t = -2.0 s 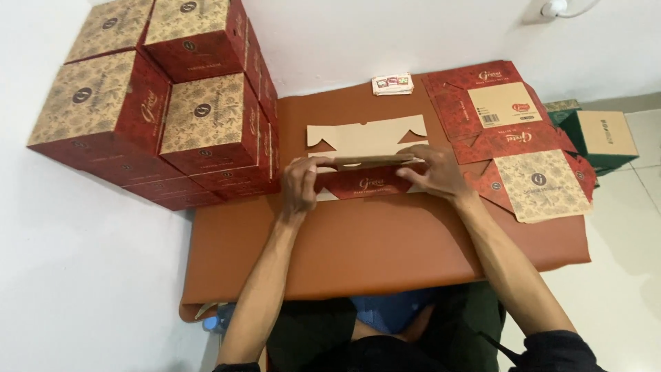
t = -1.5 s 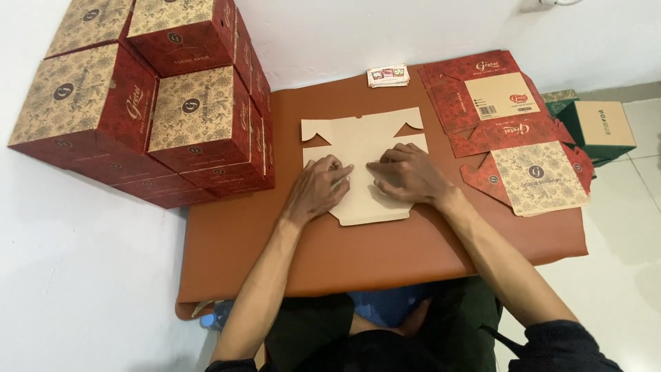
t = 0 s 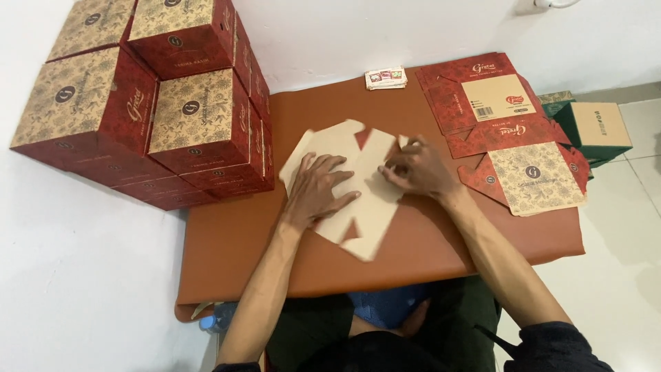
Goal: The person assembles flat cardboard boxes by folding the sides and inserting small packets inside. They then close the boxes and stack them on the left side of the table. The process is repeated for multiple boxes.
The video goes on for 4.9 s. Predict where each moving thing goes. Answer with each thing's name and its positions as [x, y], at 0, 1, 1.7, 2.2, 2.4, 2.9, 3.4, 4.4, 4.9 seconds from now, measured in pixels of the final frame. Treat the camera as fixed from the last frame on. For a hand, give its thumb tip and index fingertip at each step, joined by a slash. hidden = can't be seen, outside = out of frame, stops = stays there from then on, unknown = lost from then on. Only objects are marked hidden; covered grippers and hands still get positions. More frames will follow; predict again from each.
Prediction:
red and tan cardboard box: [353, 186] [360, 160] [358, 156] stops
left hand: [357, 194]/[352, 175] [362, 211]/[360, 178] [358, 206]/[356, 181] [349, 185]/[353, 176] [355, 197]/[359, 194] [355, 197]/[359, 195] [356, 197]/[360, 194] [333, 188]/[344, 164] [322, 184]/[323, 182]
right hand: [380, 170]/[388, 170] [391, 148]/[392, 142] [418, 129]/[401, 143] [379, 177]/[372, 173] [380, 180]/[375, 175] [386, 178]/[377, 173] [391, 198]/[375, 184] [366, 191]/[371, 178] [361, 202]/[351, 191]

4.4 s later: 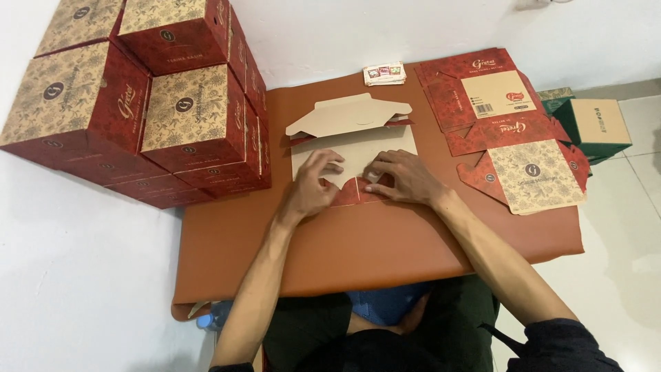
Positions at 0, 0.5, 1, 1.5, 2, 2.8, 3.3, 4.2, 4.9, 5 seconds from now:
left hand: [331, 187]/[342, 162] [320, 183]/[321, 180] [329, 210]/[325, 202] [338, 204]/[325, 182] [324, 160]/[307, 176] [323, 174]/[312, 162] [347, 183]/[347, 161] [356, 187]/[348, 156] [347, 183]/[347, 157] [349, 180]/[346, 155]
right hand: [364, 190]/[369, 176] [359, 200]/[349, 189] [358, 209]/[349, 188] [395, 164]/[409, 166] [427, 147]/[411, 151] [375, 156]/[377, 142] [365, 174]/[372, 161] [361, 176]/[371, 162] [362, 187]/[368, 153] [359, 180]/[367, 152]

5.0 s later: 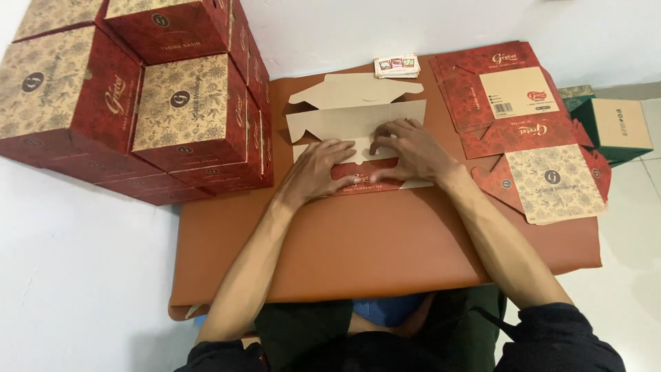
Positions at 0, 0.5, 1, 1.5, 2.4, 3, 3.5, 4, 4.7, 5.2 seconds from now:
red and tan cardboard box: [358, 139] [360, 145] [363, 159] [362, 161] [359, 159] [360, 159] [360, 161] [360, 159] [360, 160] [357, 165]
left hand: [356, 182]/[353, 154] [336, 164]/[327, 173] [343, 188]/[356, 188] [361, 195]/[361, 162] [329, 156]/[338, 144] [318, 140]/[318, 141] [332, 158]/[334, 140] [319, 169]/[323, 167] [327, 200]/[327, 187] [329, 212]/[328, 194]
right hand: [367, 183]/[375, 152] [399, 124]/[405, 130] [398, 158]/[403, 137] [389, 138]/[377, 121] [390, 182]/[381, 158] [366, 173]/[379, 159] [364, 173]/[349, 159] [366, 172]/[353, 168] [367, 161]/[360, 148] [388, 125]/[400, 82]

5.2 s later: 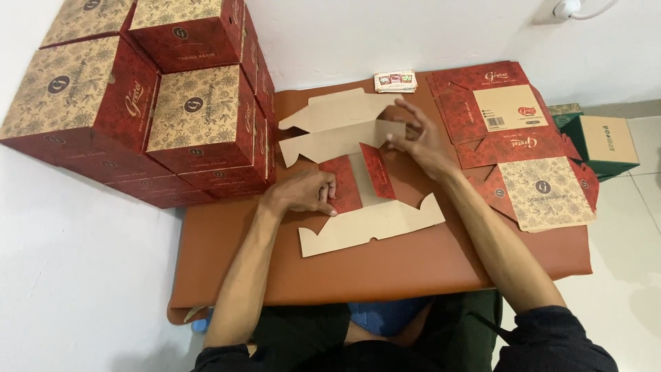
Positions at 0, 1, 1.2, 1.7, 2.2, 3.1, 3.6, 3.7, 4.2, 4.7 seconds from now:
red and tan cardboard box: [357, 173] [369, 167] [397, 160] [395, 165] [379, 148] [385, 127] [388, 129] [389, 130] [387, 135] [386, 135]
left hand: [329, 217]/[329, 200] [354, 215]/[334, 190] [361, 205]/[343, 172] [348, 182]/[352, 161] [326, 161]/[325, 134] [342, 167]/[336, 161] [350, 163]/[339, 152] [351, 164]/[340, 151] [354, 175]/[354, 153] [358, 176]/[357, 150]
right hand: [387, 135]/[400, 95] [441, 103]/[432, 114] [483, 97]/[467, 107] [418, 156]/[405, 147] [386, 168]/[387, 162] [381, 149]/[381, 147] [371, 157]/[371, 154] [366, 160]/[367, 157] [361, 169]/[360, 166] [364, 172]/[362, 168]

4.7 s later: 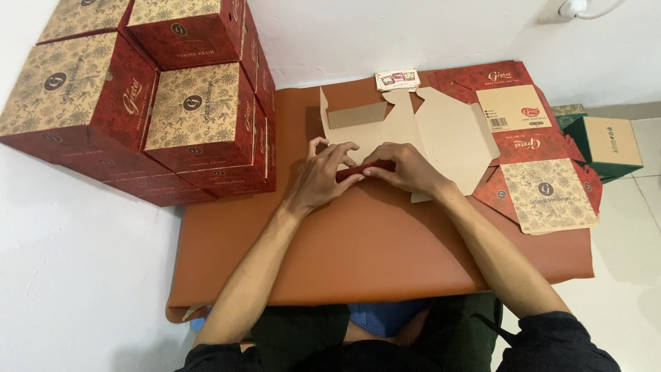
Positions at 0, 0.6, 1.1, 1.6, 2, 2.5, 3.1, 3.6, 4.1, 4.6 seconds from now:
red and tan cardboard box: [388, 134] [379, 130] [378, 130] [371, 127] [369, 129] [370, 131] [365, 144] [375, 155] [378, 156] [356, 132]
left hand: [359, 176]/[359, 149] [342, 160]/[339, 136] [343, 163]/[341, 136] [350, 168]/[349, 140] [353, 172]/[355, 142] [357, 179]/[362, 147] [320, 144]/[324, 134] [328, 159]/[341, 154] [355, 182]/[355, 176] [344, 165]/[347, 145]
right hand: [365, 172]/[364, 168] [409, 206]/[386, 160] [395, 160]/[391, 152] [373, 160]/[369, 149] [370, 169]/[369, 160] [366, 174]/[369, 166] [374, 178]/[377, 174] [407, 162]/[416, 157] [417, 121]/[410, 109] [361, 185]/[366, 178]

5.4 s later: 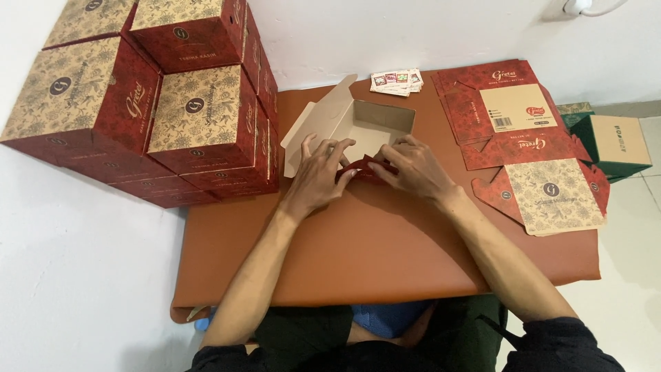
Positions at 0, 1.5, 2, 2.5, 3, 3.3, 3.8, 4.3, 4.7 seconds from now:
red and tan cardboard box: [359, 137] [355, 130] [354, 131] [354, 132] [362, 162] [361, 167] stops
left hand: [351, 171]/[355, 143] [349, 157]/[341, 155] [353, 161]/[350, 156] [363, 167]/[361, 163] [342, 181]/[336, 183] [332, 182]/[332, 184] stops
right hand: [376, 162]/[383, 161] [380, 160]/[384, 149] [372, 167]/[377, 155] [365, 174]/[373, 155] [387, 162]/[393, 161] [416, 133]/[400, 135] [413, 122]/[412, 111] [405, 99]/[407, 76] [404, 97]/[403, 80]

